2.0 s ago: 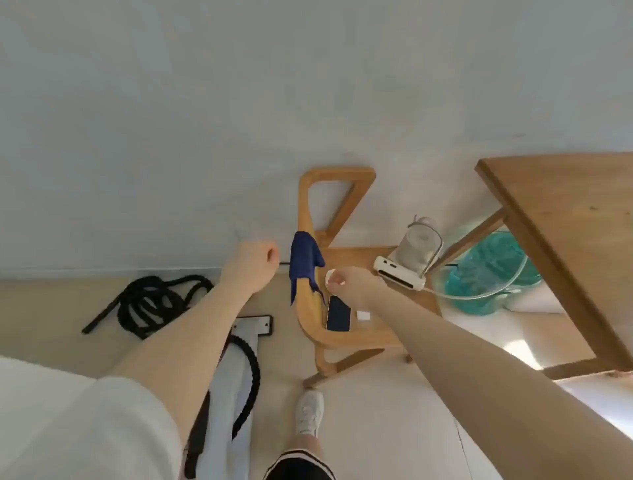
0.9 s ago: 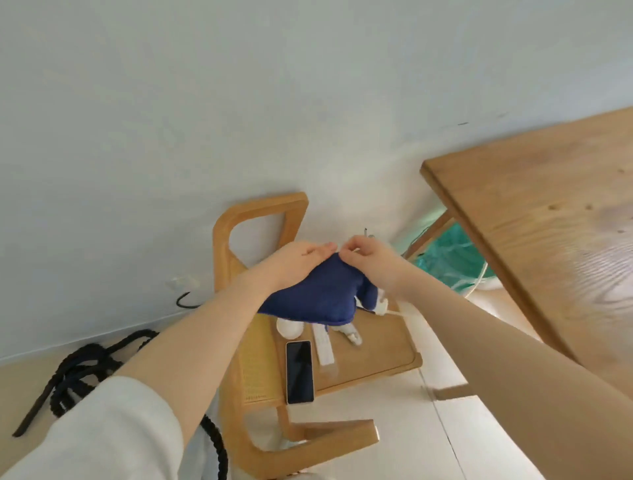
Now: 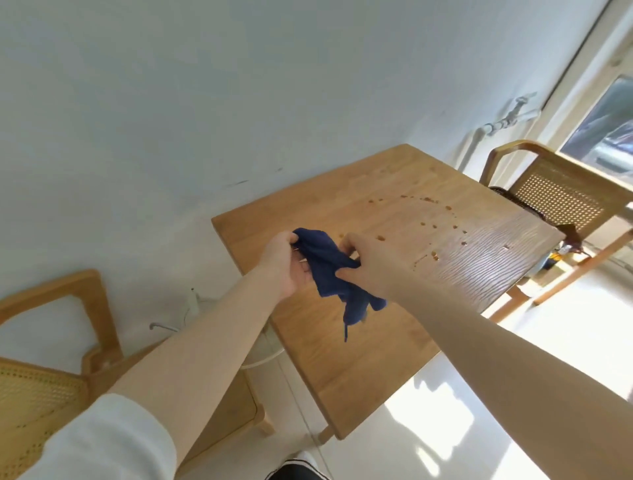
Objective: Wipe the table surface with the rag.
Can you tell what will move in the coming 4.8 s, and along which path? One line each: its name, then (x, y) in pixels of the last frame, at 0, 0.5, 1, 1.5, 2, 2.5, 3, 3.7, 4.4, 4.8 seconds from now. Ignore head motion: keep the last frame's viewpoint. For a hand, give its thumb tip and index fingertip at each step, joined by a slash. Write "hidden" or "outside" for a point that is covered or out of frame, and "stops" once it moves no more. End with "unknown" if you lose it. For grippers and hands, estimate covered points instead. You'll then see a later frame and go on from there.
blue rag: (331, 269) (344, 232) (343, 243) (278, 249) (242, 225) (239, 217) (248, 215) (252, 214) (277, 212) (278, 201)
left hand: (301, 238)/(314, 239) (323, 220)/(325, 213) (335, 254)/(337, 244) (258, 266)/(227, 253) (271, 280)/(233, 253) (270, 280)/(233, 248) (272, 280)/(234, 248) (271, 283)/(232, 250) (273, 279)/(235, 249) (305, 264)/(265, 235)
right hand: (341, 268)/(342, 257) (360, 226)/(340, 240) (331, 238)/(324, 233) (271, 272)/(255, 251) (230, 240)/(219, 231) (228, 233)/(218, 224) (241, 231)/(230, 223) (244, 225)/(234, 221) (269, 225)/(260, 218) (268, 212)/(262, 203)

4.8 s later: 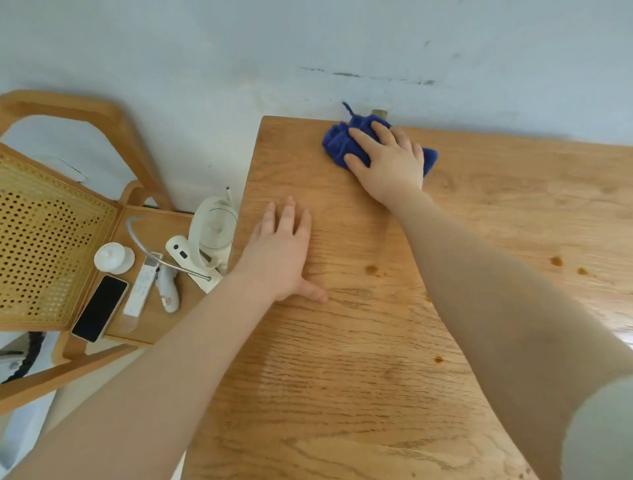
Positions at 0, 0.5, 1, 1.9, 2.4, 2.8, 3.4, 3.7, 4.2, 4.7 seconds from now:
blue rag: (377, 147) (372, 161) (372, 190) (275, 190) (323, 153) (346, 168) (395, 165) (425, 189) (429, 159) (442, 167)
left hand: (329, 295)/(308, 200) (331, 296)/(310, 198) (330, 298)/(306, 198) (263, 312)/(235, 223) (286, 319)/(268, 225) (292, 320)/(267, 225) (401, 278)/(334, 196) (389, 301)/(354, 206) stops
right hand: (348, 156)/(353, 131) (347, 178)/(342, 149) (357, 204)/(339, 185) (247, 202)/(240, 178) (302, 158)/(298, 138) (327, 181)/(319, 159) (373, 183)/(366, 157) (404, 207)/(387, 183) (408, 173)/(395, 149) (420, 177)/(409, 153)

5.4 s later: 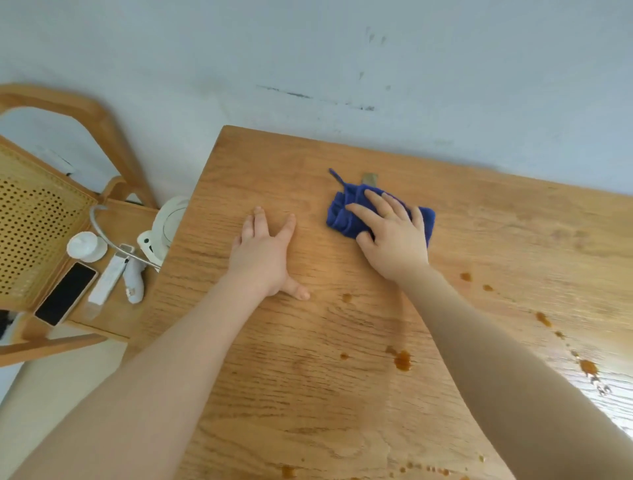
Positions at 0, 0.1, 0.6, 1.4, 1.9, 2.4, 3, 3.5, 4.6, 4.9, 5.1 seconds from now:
blue rag: (379, 214) (382, 228) (410, 197) (426, 233) (442, 255) (456, 266) (445, 269) (493, 217) (522, 195) (526, 249) (530, 242)
left hand: (312, 297)/(292, 208) (312, 295)/(293, 206) (353, 261)/(339, 216) (411, 304)/(365, 221) (412, 304)/(365, 222) (410, 305)/(366, 222) (408, 304)/(366, 220) (410, 304)/(393, 228) (491, 328)/(447, 235) stops
right hand: (363, 229)/(350, 207) (367, 245)/(351, 225) (394, 212)/(381, 189) (413, 253)/(391, 229) (417, 271)/(406, 245) (434, 275)/(426, 249) (430, 287)/(409, 263) (471, 228)/(463, 200) (505, 202)/(494, 181) (516, 256)/(491, 238) (519, 247)/(495, 227)

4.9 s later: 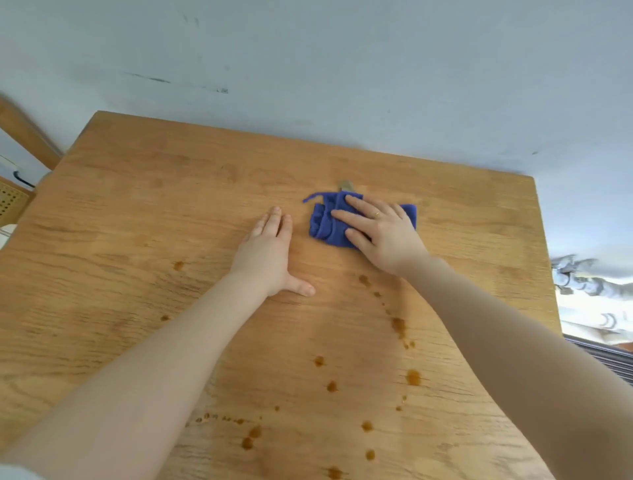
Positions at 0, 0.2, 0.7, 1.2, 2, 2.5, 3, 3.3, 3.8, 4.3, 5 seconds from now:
blue rag: (361, 220) (368, 213) (375, 225) (384, 229) (396, 185) (421, 179) (428, 179) (429, 216) (447, 188) (457, 199) (456, 276)
left hand: (318, 291)/(287, 207) (317, 291)/(287, 210) (317, 289)/(297, 212) (317, 290)/(297, 211) (317, 293)/(295, 212) (343, 278)/(331, 212) (391, 283)/(356, 208) stops
right hand: (347, 225)/(335, 211) (354, 218)/(342, 201) (362, 227)/(352, 207) (365, 233)/(362, 212) (378, 192)/(372, 176) (402, 186)/(396, 166) (412, 182)/(403, 167) (413, 227)/(399, 209) (428, 192)/(423, 175) (438, 204)/(433, 184) (443, 288)/(425, 270)

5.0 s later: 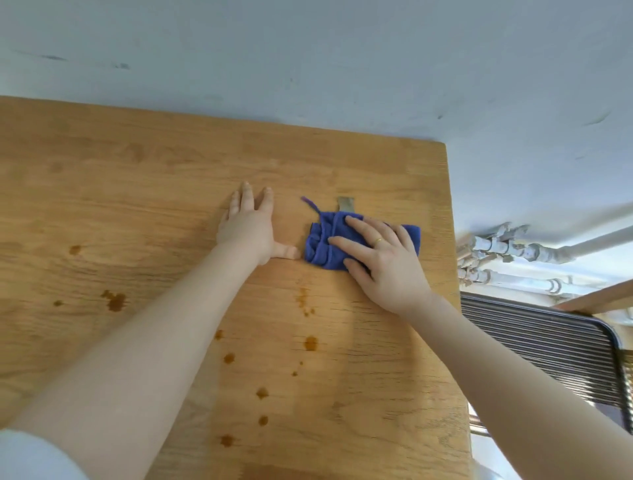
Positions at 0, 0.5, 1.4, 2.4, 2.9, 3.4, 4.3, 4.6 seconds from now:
blue rag: (361, 241) (399, 196) (417, 152) (425, 267) (398, 316) (385, 327) (356, 295) (354, 269)
left hand: (302, 253)/(266, 182) (353, 258)/(319, 194) (387, 287)/(340, 198) (377, 293)/(335, 220) (334, 381)/(280, 282) (313, 403)/(263, 295) stops
right hand: (347, 254)/(334, 238) (384, 206)/(373, 188) (419, 157)/(411, 140) (415, 281)/(396, 255) (389, 338)/(363, 305) (373, 349)/(352, 318) (337, 307)/(330, 279) (333, 275)/(328, 252)

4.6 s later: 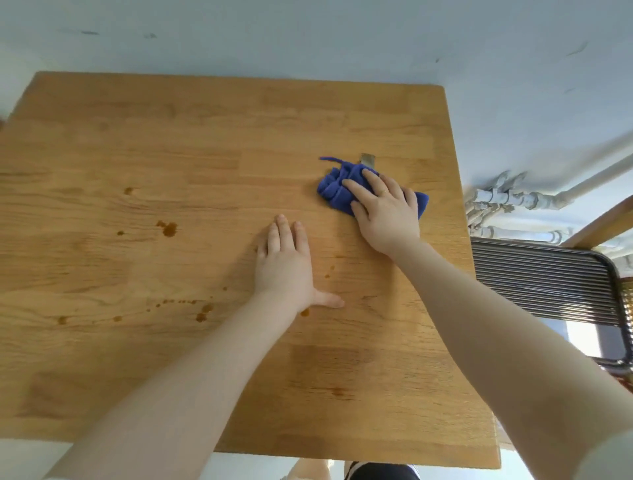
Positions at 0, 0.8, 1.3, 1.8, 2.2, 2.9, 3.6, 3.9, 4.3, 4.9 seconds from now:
blue rag: (370, 193) (346, 180) (335, 169) (307, 183) (273, 236) (284, 174) (257, 172) (220, 210) (193, 210) (171, 211)
left hand: (345, 301)/(296, 215) (347, 303)/(294, 217) (275, 275)/(237, 202) (231, 288)/(227, 206) (233, 286)/(226, 203) (233, 287)/(225, 203) (190, 254)/(150, 194) (129, 265)/(88, 197) stops
right hand: (353, 198)/(346, 182) (333, 193)/(322, 176) (316, 178)/(310, 159) (288, 191)/(283, 176) (261, 247)/(250, 235) (267, 182)/(266, 168) (240, 186)/(234, 165) (205, 222)/(198, 206) (175, 223)/(173, 202) (154, 224)/(153, 201)

